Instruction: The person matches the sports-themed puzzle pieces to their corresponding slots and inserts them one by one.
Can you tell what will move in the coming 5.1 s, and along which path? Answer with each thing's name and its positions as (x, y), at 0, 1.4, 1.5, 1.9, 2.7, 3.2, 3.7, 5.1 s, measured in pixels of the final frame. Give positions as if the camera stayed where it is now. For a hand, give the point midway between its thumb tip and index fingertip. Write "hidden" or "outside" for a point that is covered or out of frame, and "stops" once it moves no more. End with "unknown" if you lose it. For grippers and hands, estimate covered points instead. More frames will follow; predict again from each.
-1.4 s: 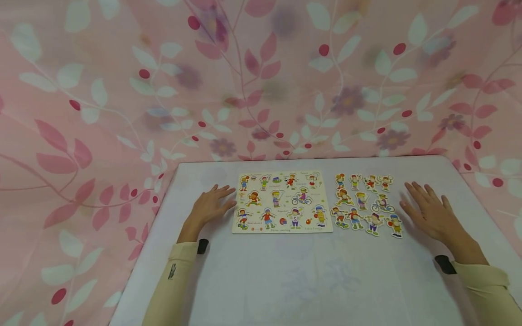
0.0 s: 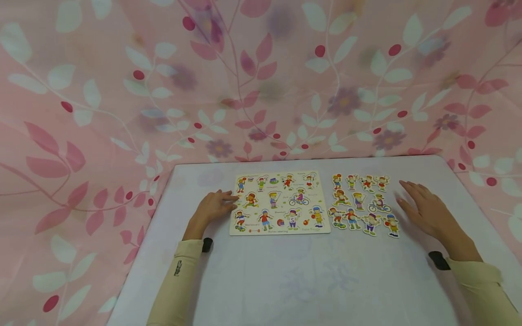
puzzle piece, child in yellow top and blue shorts: (337, 181) (337, 181) (337, 181) (337, 181) (290, 180) (257, 181) (241, 184) (241, 184)
right hand: (399, 191) (339, 182) (338, 183) (336, 183) (288, 180) (255, 182) (241, 184) (260, 183)

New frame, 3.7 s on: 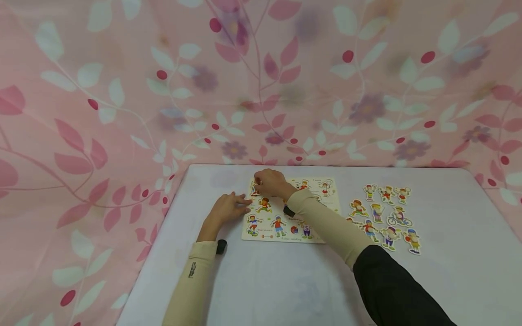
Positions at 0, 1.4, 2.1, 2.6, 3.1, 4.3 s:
puzzle piece, child in green top: (370, 192) (370, 192) (370, 192) (371, 192) (371, 192) (329, 184)
right hand: (255, 187) (275, 187) (320, 193) (356, 191) (370, 194) (328, 183)

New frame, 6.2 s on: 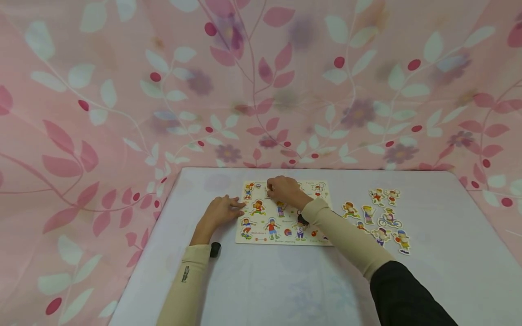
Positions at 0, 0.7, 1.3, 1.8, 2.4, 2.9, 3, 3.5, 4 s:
puzzle piece, child in red outfit: (378, 196) (378, 196) (378, 196) (378, 196) (378, 196) (379, 195) (378, 195) (374, 193) (355, 187)
right hand: (267, 193) (282, 184) (316, 186) (347, 189) (373, 194) (379, 198) (379, 198) (376, 195) (355, 189)

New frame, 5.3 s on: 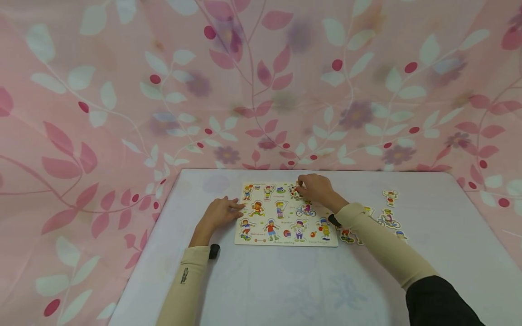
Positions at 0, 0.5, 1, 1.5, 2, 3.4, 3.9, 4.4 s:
right hand: (297, 189) (295, 190) (296, 192) (304, 190) (328, 191) (391, 199) (392, 200) (382, 195)

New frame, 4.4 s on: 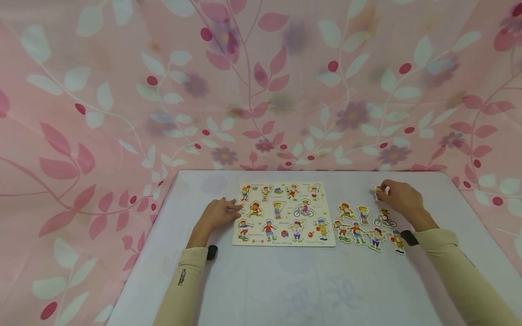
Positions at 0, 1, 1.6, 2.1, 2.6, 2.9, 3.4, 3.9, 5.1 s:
puzzle piece, child with raised arms: (378, 193) (337, 188) (317, 190) stops
puzzle piece, running child: (346, 211) (346, 211) (346, 211) (346, 211) (346, 211) (346, 211) (346, 211) (346, 211) (336, 207)
right hand: (379, 195) (335, 190) (318, 190) (313, 192) (312, 193) (313, 193) (323, 195) (336, 206) (336, 209)

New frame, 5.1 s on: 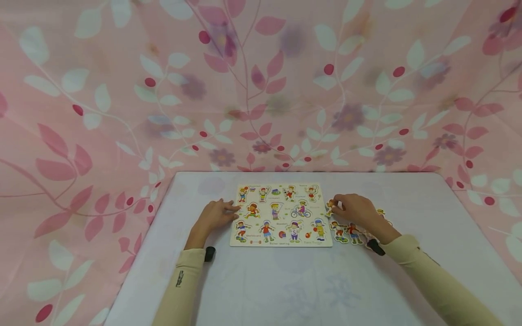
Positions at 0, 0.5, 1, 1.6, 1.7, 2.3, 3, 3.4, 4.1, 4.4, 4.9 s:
puzzle piece, running child: (333, 207) (304, 209) (278, 208) (261, 206) (257, 208) (252, 210) stops
right hand: (333, 210) (304, 213) (278, 211) (262, 210) (258, 210) (251, 212) (254, 211) (266, 213) (295, 215) (309, 216) (335, 218)

